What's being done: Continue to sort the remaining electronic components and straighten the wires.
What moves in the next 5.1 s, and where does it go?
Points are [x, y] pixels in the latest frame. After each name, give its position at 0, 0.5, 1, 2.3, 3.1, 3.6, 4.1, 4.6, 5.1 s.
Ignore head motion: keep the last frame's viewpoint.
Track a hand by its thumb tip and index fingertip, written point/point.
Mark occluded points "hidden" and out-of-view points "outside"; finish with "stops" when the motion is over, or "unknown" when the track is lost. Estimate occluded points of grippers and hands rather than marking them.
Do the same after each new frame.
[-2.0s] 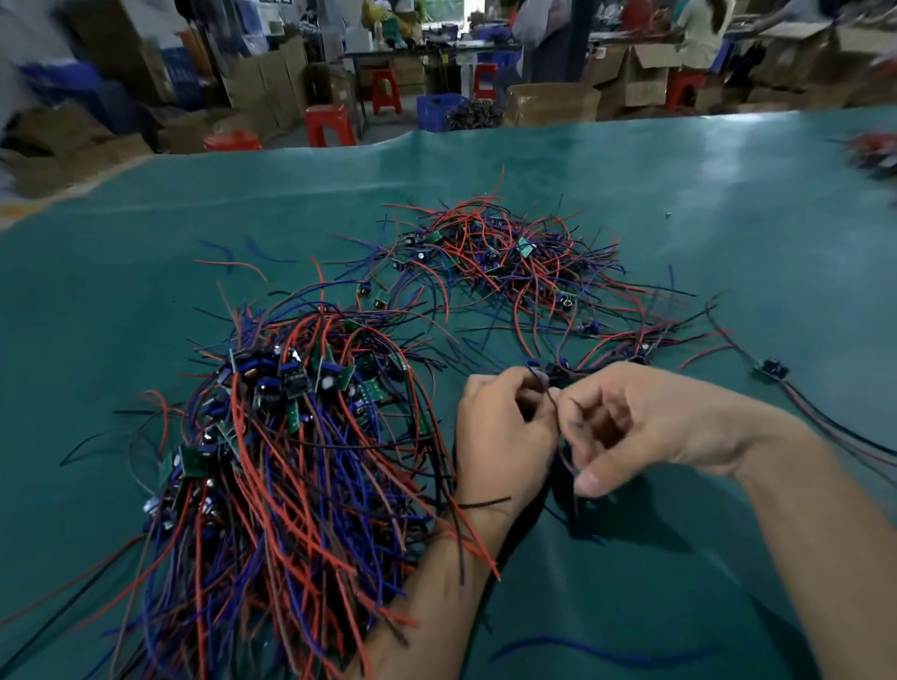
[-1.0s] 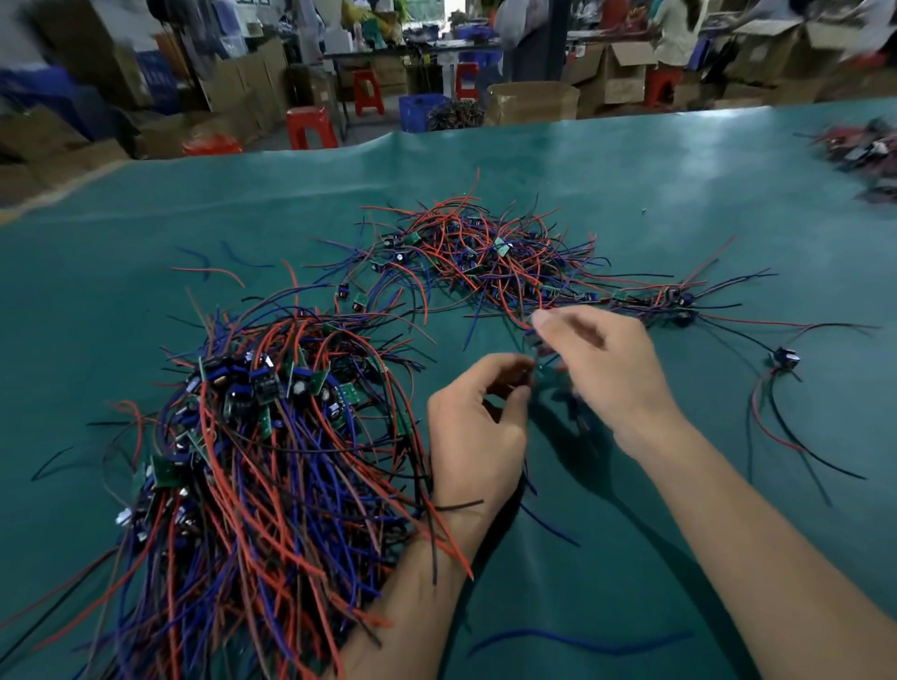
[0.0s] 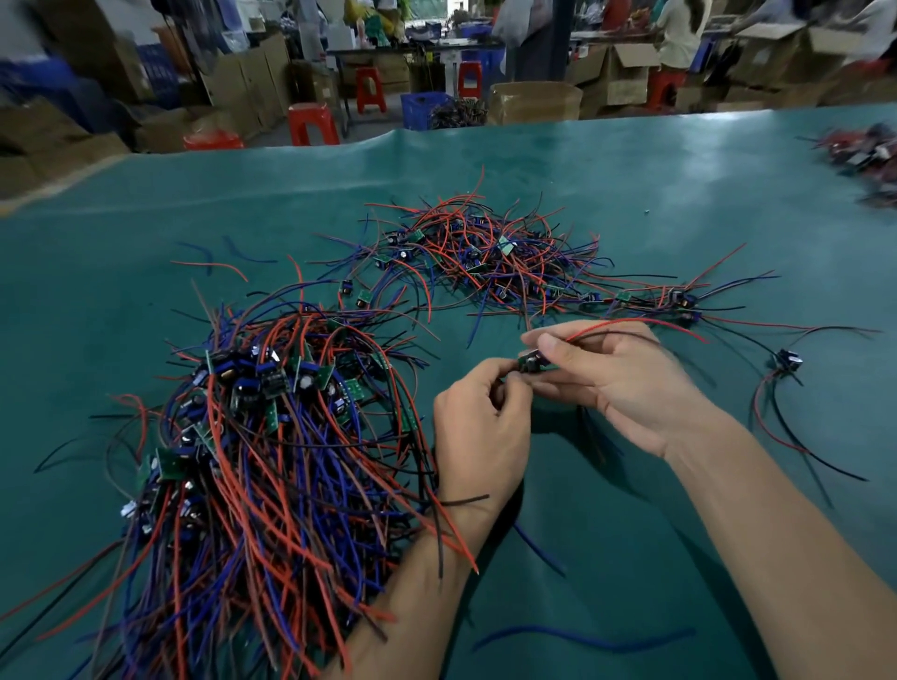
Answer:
small circuit board with wires: hidden hidden [611, 353] [611, 353] [617, 314] [494, 348] [528, 354] [554, 368] [515, 345]
left hand: [514, 373]/[528, 376] [528, 370]/[529, 399] [513, 361]/[512, 393] [512, 362]/[519, 379] [521, 359]/[524, 367] [519, 370]/[509, 364] [522, 369]/[530, 386] [542, 385]/[548, 396] [503, 371]/[506, 381]
right hand: [542, 347]/[531, 341] [545, 337]/[548, 355] [753, 280]/[741, 286] [532, 261]/[548, 261] [596, 332]/[606, 290] [530, 370]/[524, 333] [542, 344]/[531, 327] [662, 289]/[739, 254] [501, 358]/[507, 375]

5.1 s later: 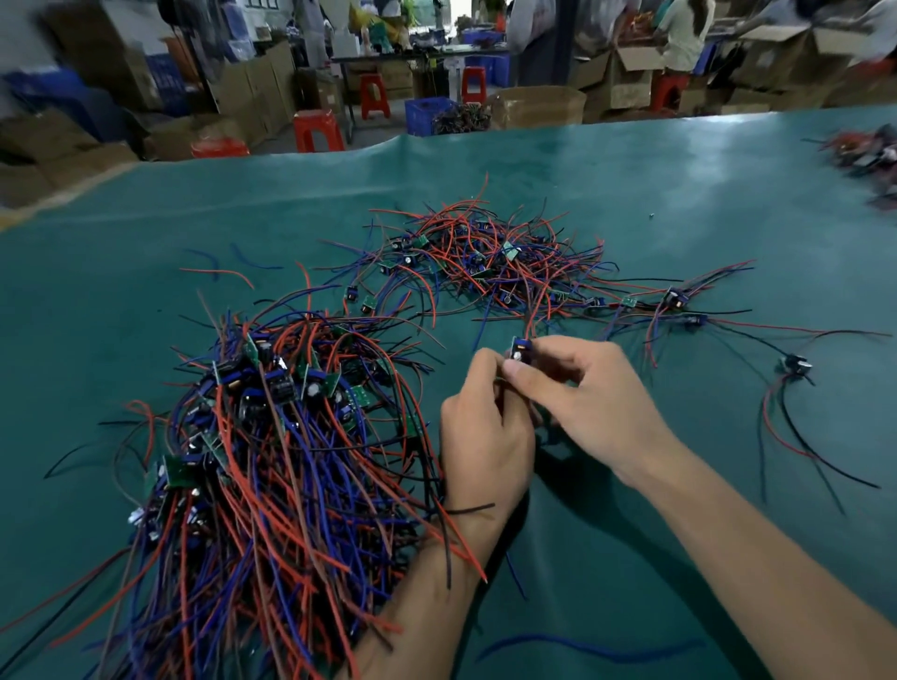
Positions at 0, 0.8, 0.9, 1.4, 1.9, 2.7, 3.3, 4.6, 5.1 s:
small circuit board with wires: [520, 351] [325, 338] [393, 387] stops
small circuit board with wires: [673, 300] [673, 300] [673, 300] [636, 313] [541, 383] [544, 380] [566, 383] hidden hidden
left hand: [508, 377]/[511, 388] [524, 379]/[532, 387] [524, 375]/[528, 374] [527, 377]/[528, 372] [533, 378]/[535, 390] [546, 391]/[531, 373] [558, 395]/[554, 401] [537, 370]/[529, 407] [534, 374]/[535, 406]
right hand: [506, 365]/[512, 381] [331, 281]/[405, 302] [446, 284]/[485, 303] [630, 334]/[634, 313] [547, 443]/[555, 419] [543, 361]/[537, 356] [662, 298]/[669, 301] [482, 271]/[507, 282] [646, 330]/[645, 322]

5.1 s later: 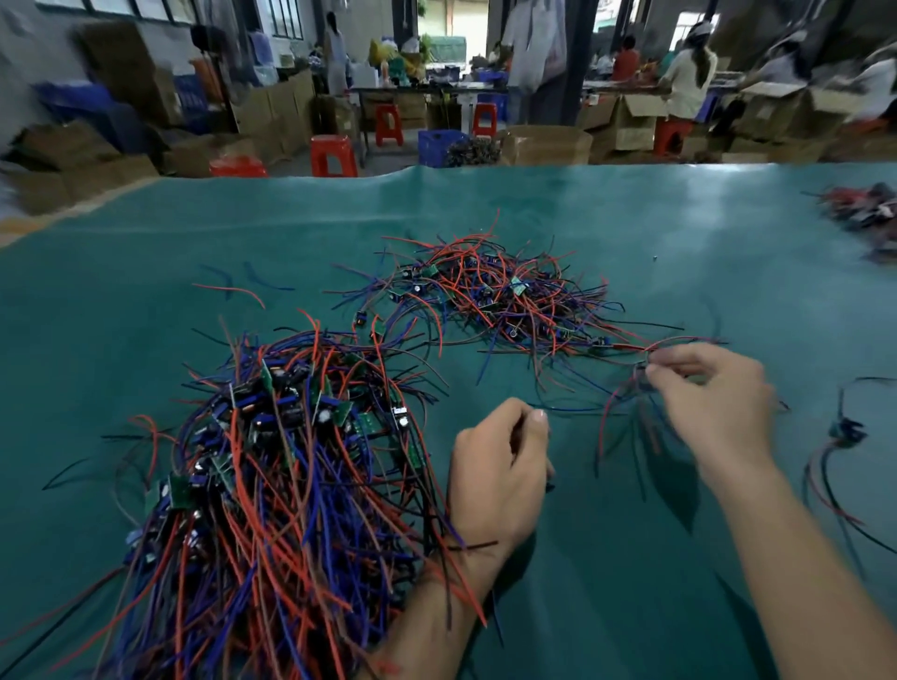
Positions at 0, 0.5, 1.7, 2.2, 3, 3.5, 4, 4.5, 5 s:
small circuit board with wires: [645, 373] [550, 410] [549, 403] [548, 404] [599, 343] [317, 318] hidden hidden hidden
small circuit board with wires: hidden hidden hidden [649, 381] hidden hidden [649, 372] [541, 395] [529, 397]
left hand: [539, 411]/[539, 443] [547, 406]/[545, 440] [537, 419]/[550, 432] [536, 419]/[544, 437] [546, 412]/[551, 415] [519, 413]/[527, 417] [515, 419]/[524, 398] [535, 402]/[540, 425] [525, 411]/[532, 430]
right hand: [650, 372]/[649, 364] [557, 407]/[537, 398] [547, 371]/[551, 389] [727, 318]/[723, 329] [584, 330]/[584, 364] [314, 277]/[384, 321] [637, 377]/[655, 373] [539, 414]/[546, 394] [536, 393]/[542, 393]

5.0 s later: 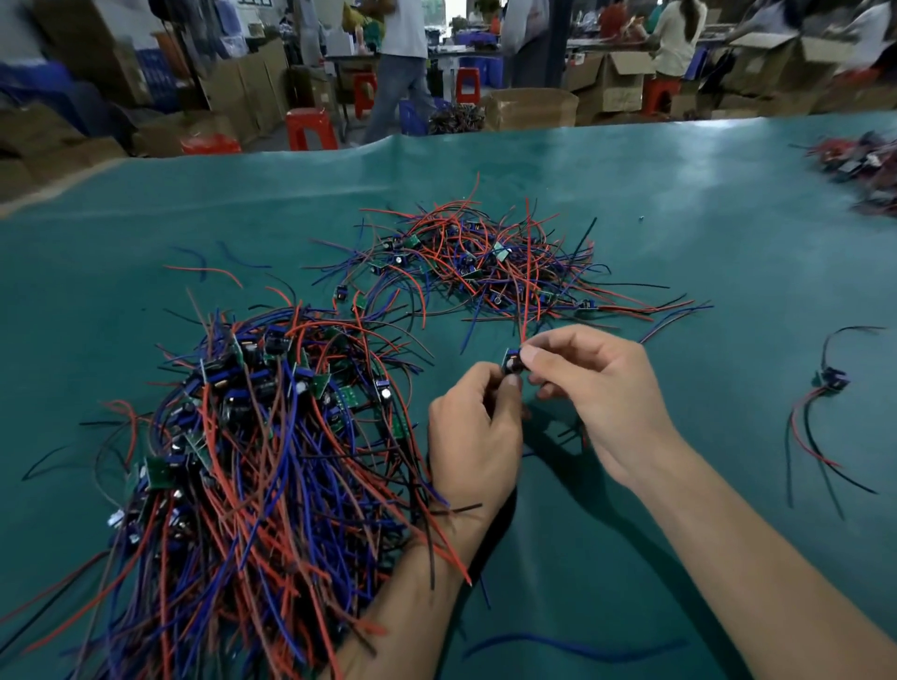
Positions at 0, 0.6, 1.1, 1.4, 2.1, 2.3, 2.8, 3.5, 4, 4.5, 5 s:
small circuit board with wires: [513, 362] [542, 366] [508, 349] [534, 346] hidden hidden hidden hidden hidden hidden hidden
small circuit board with wires: hidden hidden [625, 359] [622, 358] [614, 356] [613, 355] [591, 347] [529, 371] [543, 372] [536, 369] [587, 305]
left hand: [509, 376]/[517, 394] [527, 381]/[535, 406] [500, 370]/[512, 388] [520, 382]/[529, 402] [508, 374]/[519, 389] [505, 372]/[517, 382] [522, 368]/[526, 385] [514, 382]/[522, 389] [531, 384]/[536, 394] [517, 379]/[526, 393] [531, 383]/[543, 397]
right hand: [519, 357]/[525, 356] [593, 313]/[601, 340] [635, 300]/[623, 332] [521, 355]/[530, 355] [435, 264]/[470, 281] [583, 359]/[601, 349] [588, 359]/[581, 330] [522, 357]/[513, 358] [537, 346]/[545, 356] [773, 294]/[764, 306] [577, 309]/[583, 298]

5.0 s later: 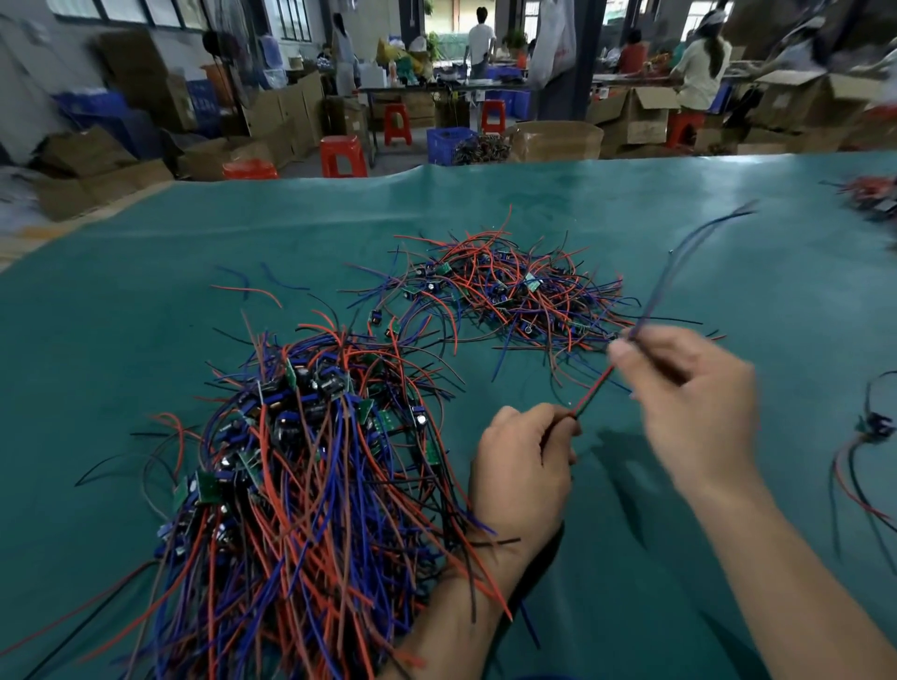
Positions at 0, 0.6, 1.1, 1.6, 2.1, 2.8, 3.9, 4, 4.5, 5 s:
small circuit board with wires: hidden hidden [588, 359] [542, 396] [559, 404] [555, 393] [579, 408] [579, 409] [573, 409] [590, 368]
left hand: [565, 416]/[577, 430] [550, 421]/[563, 421] [545, 417]/[560, 409] [549, 401]/[548, 419] [547, 413]/[561, 399] [564, 405]/[556, 413] [568, 411]/[581, 439] [565, 413]/[579, 443] [556, 413]/[566, 445] [561, 408]/[564, 444]
right hand: [613, 344]/[620, 334] [458, 302]/[481, 313] [589, 378]/[587, 370] [563, 482]/[567, 460] [567, 384]/[560, 394] [562, 379]/[580, 383] [587, 392]/[585, 389] [587, 390]/[587, 392] [783, 338]/[790, 343] [575, 374]/[580, 374]

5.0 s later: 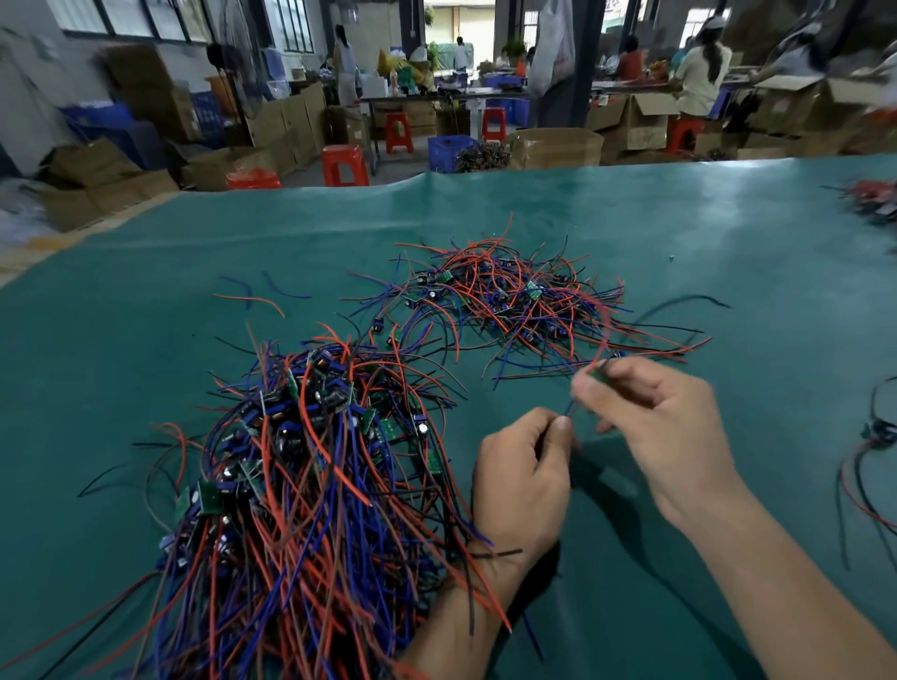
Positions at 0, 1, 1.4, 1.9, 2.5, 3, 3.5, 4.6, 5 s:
small circuit board with wires: [613, 360] [605, 365] [618, 377] [572, 419] [573, 413] [572, 415] [606, 364] hidden hidden
left hand: [563, 417]/[567, 453] [559, 414]/[559, 439] [569, 413]/[571, 429] [570, 426]/[574, 427] [557, 424]/[568, 428] [548, 422]/[562, 434] [560, 419]/[564, 441] [548, 412]/[554, 421] [549, 413]/[554, 421]
right hand: [577, 382]/[582, 382] [584, 378]/[596, 375] [606, 379]/[612, 366] [564, 378]/[581, 370] [562, 385]/[576, 387] [759, 331]/[756, 348] [595, 366]/[590, 363] [586, 356]/[591, 364] [539, 346]/[563, 351]

